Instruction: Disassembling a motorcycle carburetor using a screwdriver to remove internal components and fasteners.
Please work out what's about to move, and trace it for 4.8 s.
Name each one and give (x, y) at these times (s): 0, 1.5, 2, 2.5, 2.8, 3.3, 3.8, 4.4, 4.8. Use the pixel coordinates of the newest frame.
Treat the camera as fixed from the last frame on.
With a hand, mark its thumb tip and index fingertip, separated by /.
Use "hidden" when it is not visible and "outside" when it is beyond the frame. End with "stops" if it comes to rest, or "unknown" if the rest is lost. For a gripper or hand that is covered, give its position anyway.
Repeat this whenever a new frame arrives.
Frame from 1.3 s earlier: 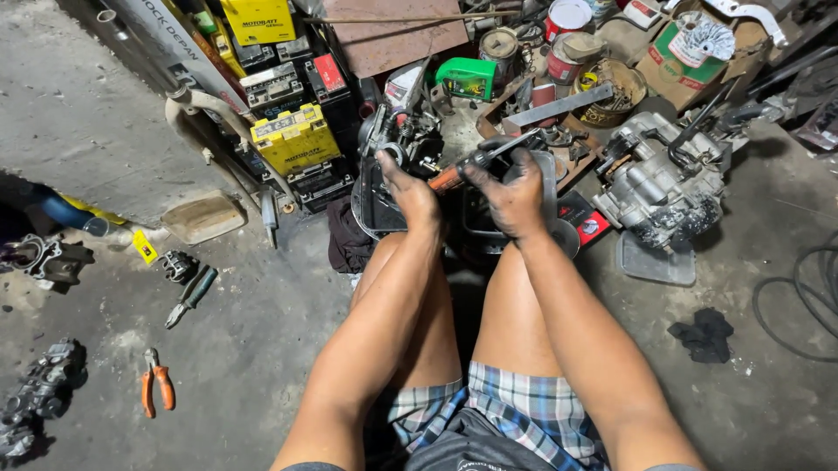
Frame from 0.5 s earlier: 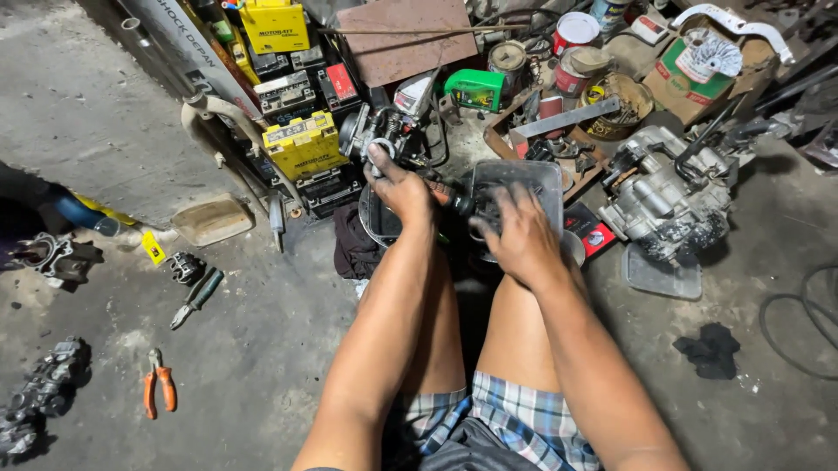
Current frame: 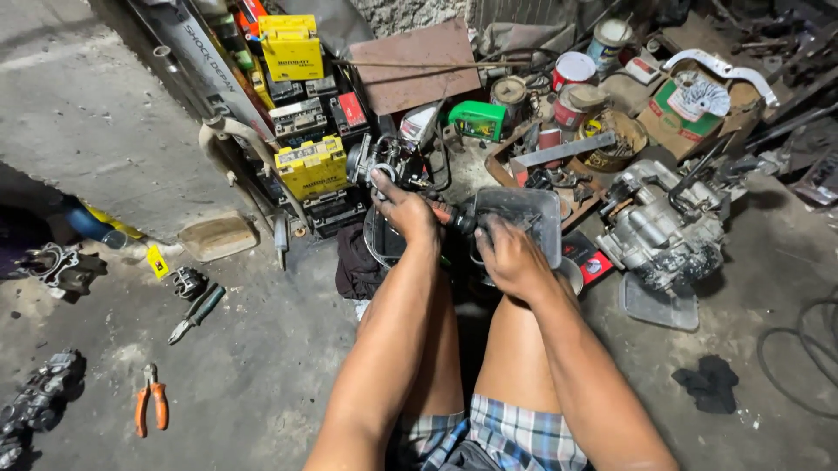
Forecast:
metal motorcycle carburetor: (381, 164) (379, 161) (395, 163) (398, 169) (398, 168) (396, 168) (407, 150) stops
orange and black screwdriver: (450, 216) (440, 206) (457, 203) (463, 207) (464, 207) (461, 208) (510, 215) (497, 227) (495, 228)
long steel screwdriver bit: hidden (534, 206) (541, 206) (520, 215) (511, 214) (508, 214) (567, 179) (459, 190) (453, 190)
left hand: (371, 177)/(384, 178) (358, 153)/(375, 169) (371, 152)/(399, 165) (375, 153)/(406, 171) (374, 156)/(411, 176) (373, 167)/(407, 176) (381, 145)/(392, 152) (367, 151)/(407, 142) (368, 150)/(410, 139)
right hand: (482, 231)/(484, 228) (528, 214)/(537, 202) (537, 197)/(549, 199) (490, 209)/(501, 209) (538, 197)/(508, 193) (512, 181)/(501, 201) (523, 204)/(527, 188) (486, 235)/(495, 211) (480, 238)/(490, 212)

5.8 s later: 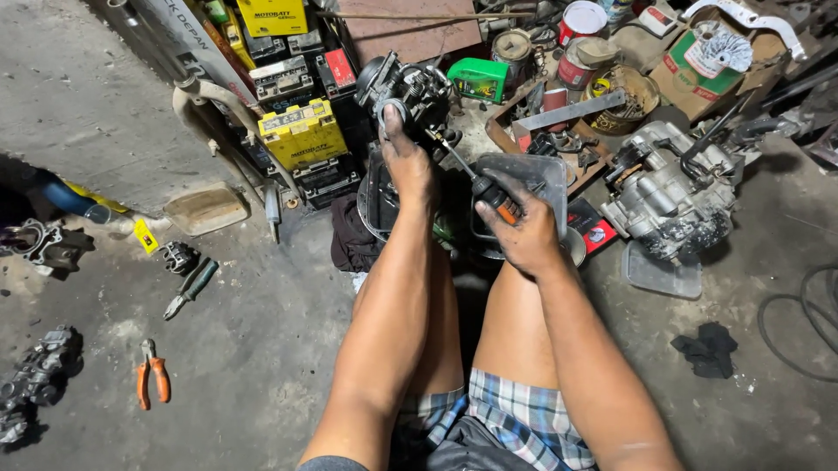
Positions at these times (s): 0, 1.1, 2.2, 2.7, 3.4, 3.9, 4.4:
metal motorcycle carburetor: (405, 97) (411, 97) (395, 113) (397, 109) (413, 119) (421, 118) (426, 116)
orange and black screwdriver: (498, 199) (495, 196) (507, 194) (492, 191) (485, 175) stops
long steel screwdriver bit: (457, 157) (462, 161) (447, 163) (448, 168) (488, 116) (484, 113) (491, 119)
left hand: (393, 105)/(391, 105) (409, 116)/(397, 123) (387, 116)/(388, 120) (379, 117)/(393, 123) (396, 129)/(400, 136) (409, 128)/(410, 134) (410, 125)/(406, 136)
right hand: (476, 206)/(485, 177) (482, 203)/(490, 180) (491, 198)/(519, 166) (502, 189)/(500, 195) (469, 155)/(472, 173) (462, 157)/(465, 169) (470, 162)/(470, 175)

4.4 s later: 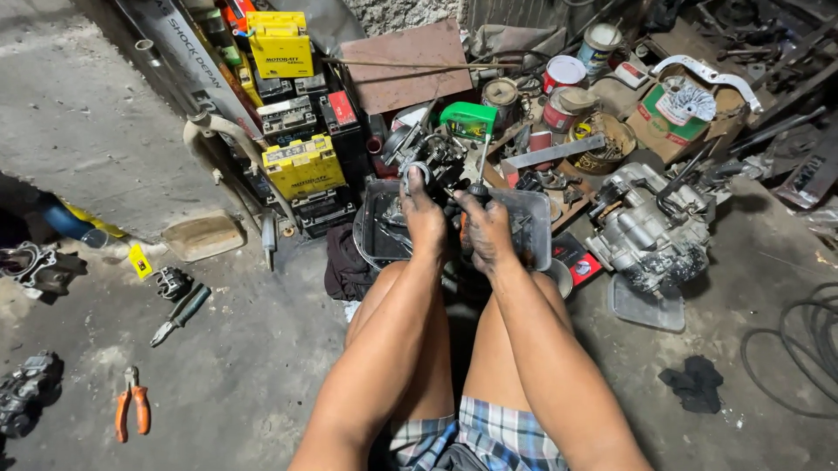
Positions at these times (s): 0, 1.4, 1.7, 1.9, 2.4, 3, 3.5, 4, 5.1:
long steel screwdriver bit: (483, 158) (487, 164) (493, 162) (487, 163) (497, 163) stops

